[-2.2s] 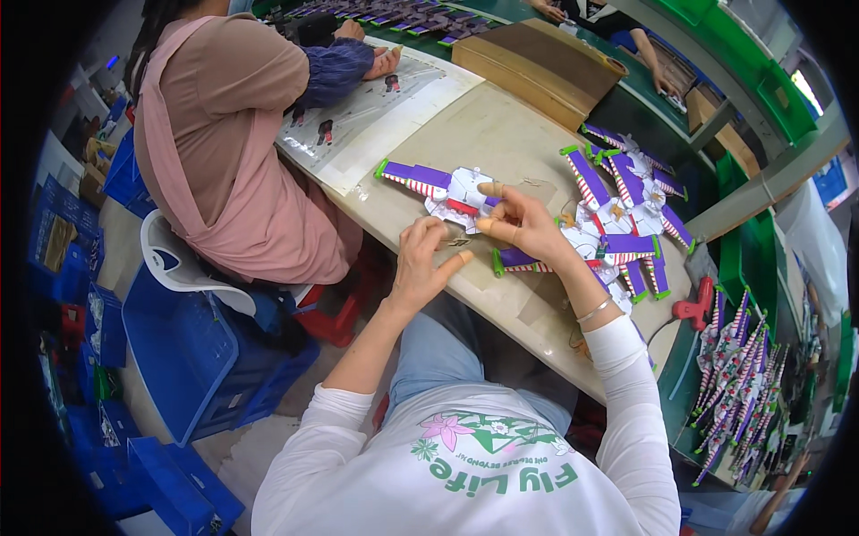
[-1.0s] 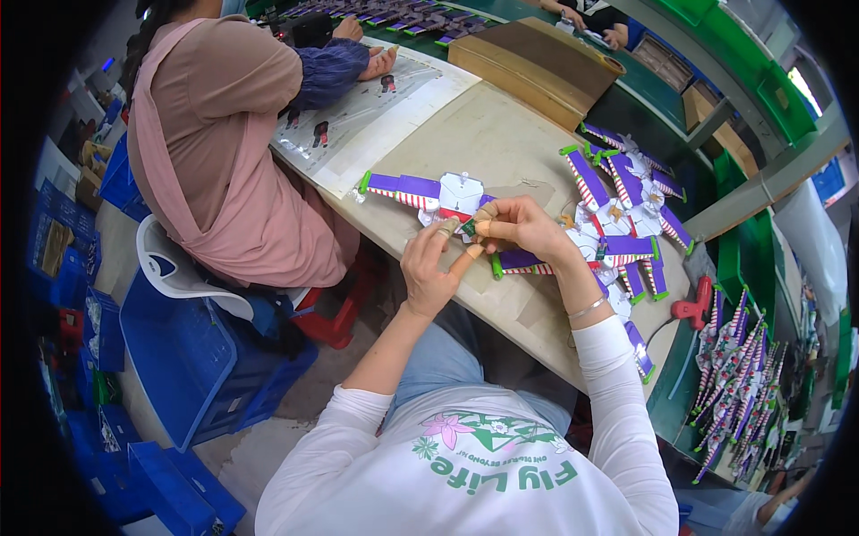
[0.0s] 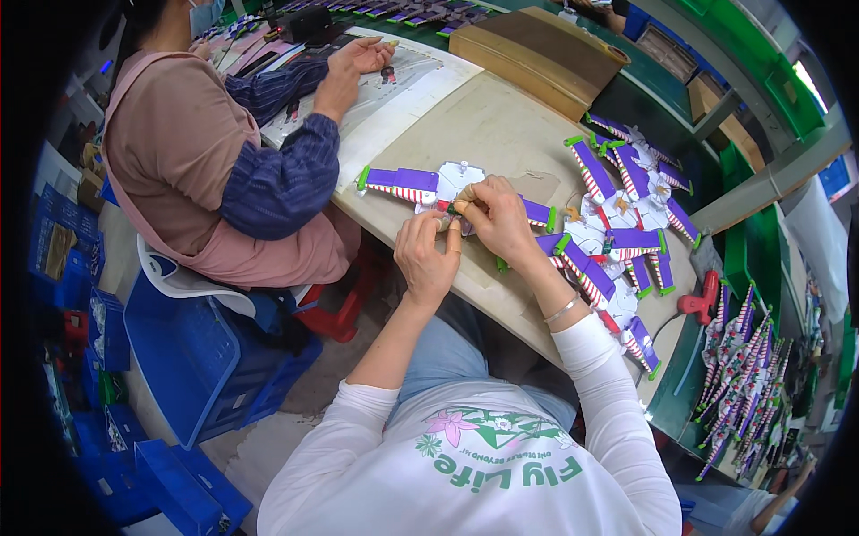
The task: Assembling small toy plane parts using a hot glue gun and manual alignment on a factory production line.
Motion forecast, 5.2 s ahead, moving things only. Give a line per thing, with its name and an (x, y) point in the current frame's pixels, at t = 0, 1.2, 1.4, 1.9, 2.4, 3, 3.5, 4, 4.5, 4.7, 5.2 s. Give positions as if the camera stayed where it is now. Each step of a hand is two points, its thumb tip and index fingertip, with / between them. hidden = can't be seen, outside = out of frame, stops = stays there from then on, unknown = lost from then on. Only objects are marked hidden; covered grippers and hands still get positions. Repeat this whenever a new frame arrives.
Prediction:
purple and white toy plane wings: (456, 192) (460, 190) (461, 188) (467, 192) (470, 168) (421, 85) stops
purple and white toy plane wings: (615, 306) (615, 306) (615, 306) (615, 306) (607, 309) (583, 293) (584, 296) (583, 293) (580, 290) (581, 291) (587, 298)
left hand: (453, 226)/(443, 226) (446, 200)/(427, 208) (443, 202)/(426, 209) (426, 203)/(408, 196) (432, 200)/(419, 173) (557, 281)/(562, 244) (586, 304)/(595, 281) (574, 334)/(603, 322) (575, 337)/(567, 330) (577, 316)/(565, 317) (539, 374)/(557, 327)
right hand: (460, 206)/(466, 202) (460, 211)/(466, 208) (456, 209)/(463, 208) (452, 233)/(456, 210) (636, 371)/(649, 337) (612, 341)/(621, 317) (611, 343)/(619, 319) (608, 341)/(617, 319) (605, 340)/(614, 322) (608, 337)/(613, 322) (577, 363)/(583, 321)

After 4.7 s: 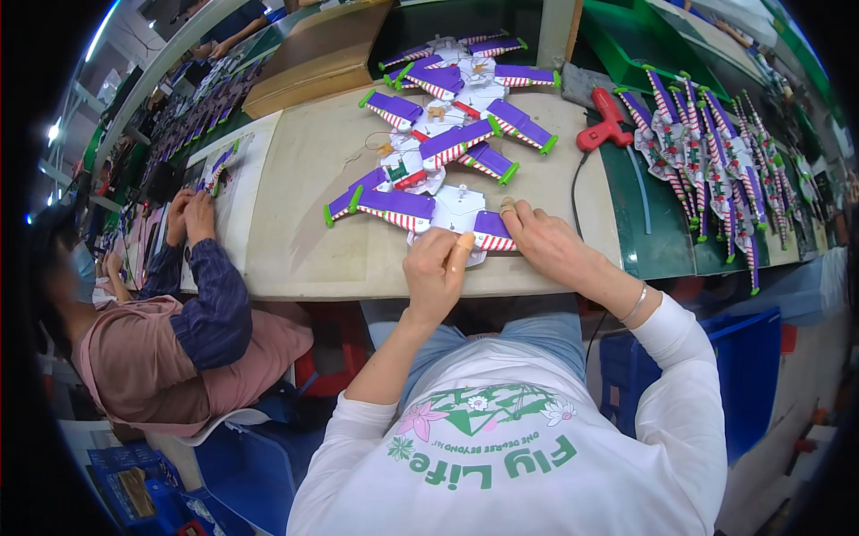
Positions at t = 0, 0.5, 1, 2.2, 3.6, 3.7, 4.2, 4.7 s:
left hand: (464, 241)/(456, 250) (469, 316)/(438, 268) (462, 290)/(456, 288) (463, 266)/(450, 271) (458, 270)/(452, 277) (458, 270)/(454, 276) (457, 274)/(447, 276) (458, 239)/(435, 248)
right hand: (524, 234)/(515, 217) (499, 282)/(464, 244) (480, 273)/(472, 237) (472, 249)/(476, 242) (477, 246)/(479, 244) (477, 245)/(478, 244) (476, 251)/(474, 247) (483, 253)/(479, 248)

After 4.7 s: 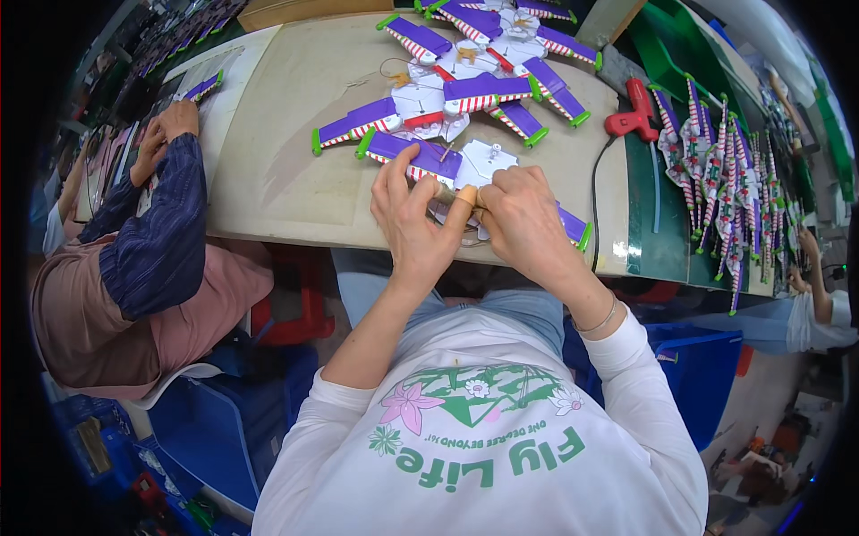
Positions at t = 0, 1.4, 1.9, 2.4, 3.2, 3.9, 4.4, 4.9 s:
purple and white toy plane wings: (479, 174) (301, 71) (162, 118) stops
purple and white toy plane wings: (421, 107) (445, 159) (443, 151) (467, 168) (465, 170) (470, 167) stops
left hand: (467, 195)/(438, 200) (289, 108)/(261, 101) (392, 150)/(384, 124) (422, 157)/(429, 150) (434, 138)/(439, 127) (465, 223)/(459, 201) (459, 246)/(444, 197) (456, 230)/(445, 225)
right hand: (492, 215)/(489, 209) (492, 178)/(501, 162) (497, 188)/(504, 169) (509, 197)/(507, 176) (520, 189)/(514, 175) (522, 199)/(518, 184) (488, 229)/(475, 174) (466, 211)/(474, 176)

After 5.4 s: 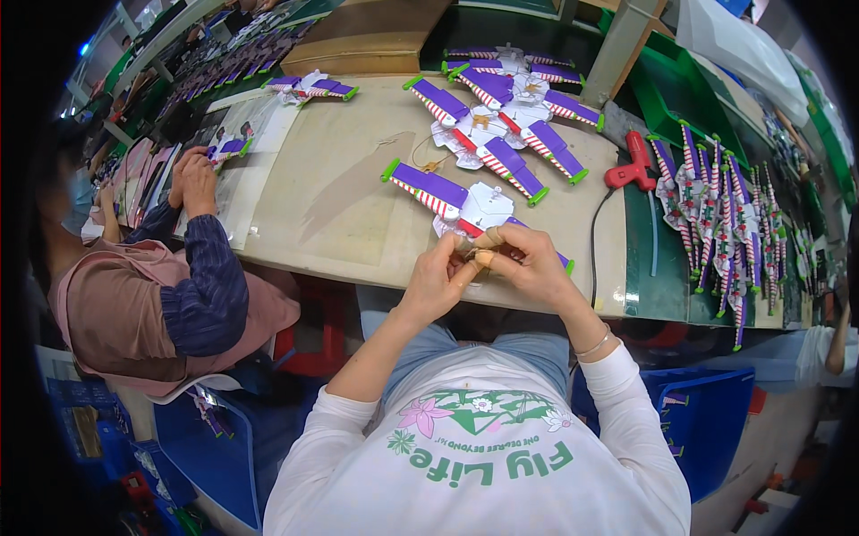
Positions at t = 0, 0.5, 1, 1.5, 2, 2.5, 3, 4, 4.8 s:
purple and white toy plane wings: (483, 216) (481, 216) (479, 213) (478, 213) (479, 209) (478, 208) (468, 226) (386, 33) (368, 35)
purple and white toy plane wings: (474, 135) (474, 135) (474, 135) (474, 135) (474, 135) (474, 135) (474, 135) (448, 166) (453, 177)
left hand: (478, 265)/(468, 249) (473, 259)/(463, 254) (470, 252)/(459, 256) (468, 257)/(464, 260) (457, 227)/(435, 210) (467, 229)/(431, 184) (440, 247)/(412, 208) (380, 69)/(358, 58) (418, 183)/(395, 157)
right hand: (481, 261)/(479, 244) (487, 248)/(487, 245) (484, 238)/(490, 235) (481, 239)/(484, 236) (484, 248)/(482, 239) (481, 243)/(483, 240) (478, 236)/(478, 232) (498, 216)/(501, 178) (511, 219)/(507, 182)

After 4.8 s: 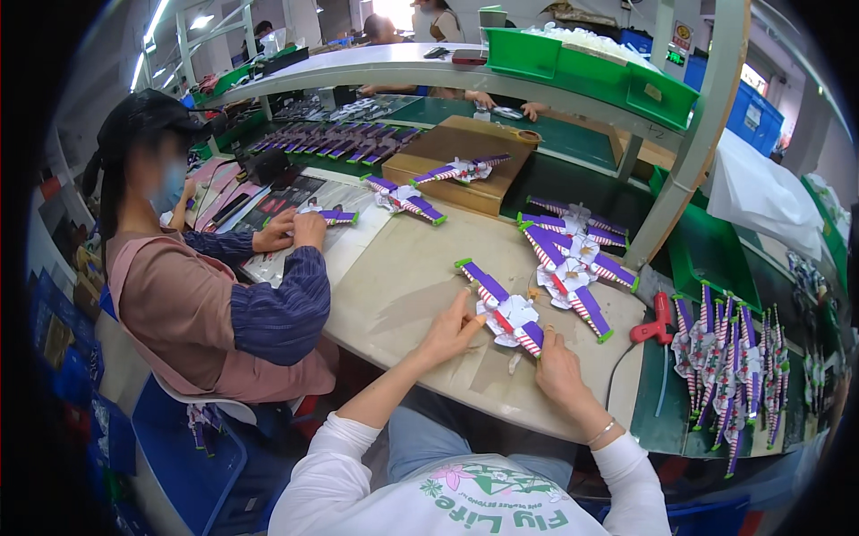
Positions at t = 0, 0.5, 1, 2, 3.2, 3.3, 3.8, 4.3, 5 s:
purple and white toy plane wings: (510, 319) (518, 347) (511, 335) (511, 338) (509, 338) (507, 337) (506, 335) (508, 333) (490, 330)
left hand: (480, 316)/(466, 289) (509, 336)/(511, 317) (518, 367)/(507, 364) (480, 390)/(472, 370) (497, 369)/(486, 368) (497, 368)/(485, 369) (493, 366)/(483, 369) (492, 379)/(488, 375) (450, 342)/(443, 306)
right hand: (547, 361)/(550, 330) (555, 368)/(555, 355) (552, 369)/(553, 341) (510, 378)/(512, 347) (508, 362)/(508, 362) (507, 358)/(507, 355) (504, 353)/(509, 352) (506, 362)/(507, 357) (577, 313)/(591, 300)

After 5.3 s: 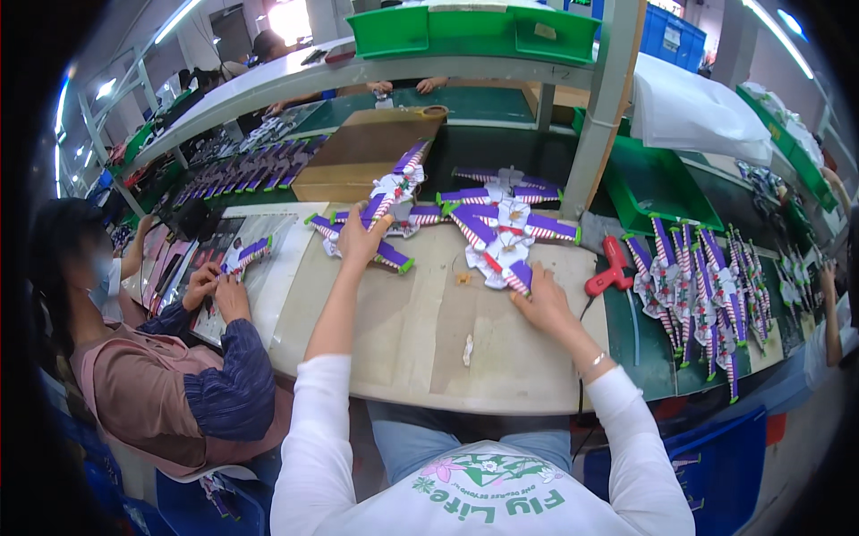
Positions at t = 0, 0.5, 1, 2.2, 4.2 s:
purple and white toy plane wings: (397, 186) (380, 169) stops
purple and white toy plane wings: (501, 255) (489, 315) (482, 320) (481, 319) (475, 315)
left hand: (388, 221)/(363, 209) (430, 254)/(419, 240) (472, 332)/(472, 337) (479, 359)/(466, 340) (454, 330)/(437, 310)
right hand: (514, 299)/(535, 269) (537, 347)/(534, 315) (524, 343)/(516, 316) (484, 352)/(479, 341) (480, 341)/(482, 335)

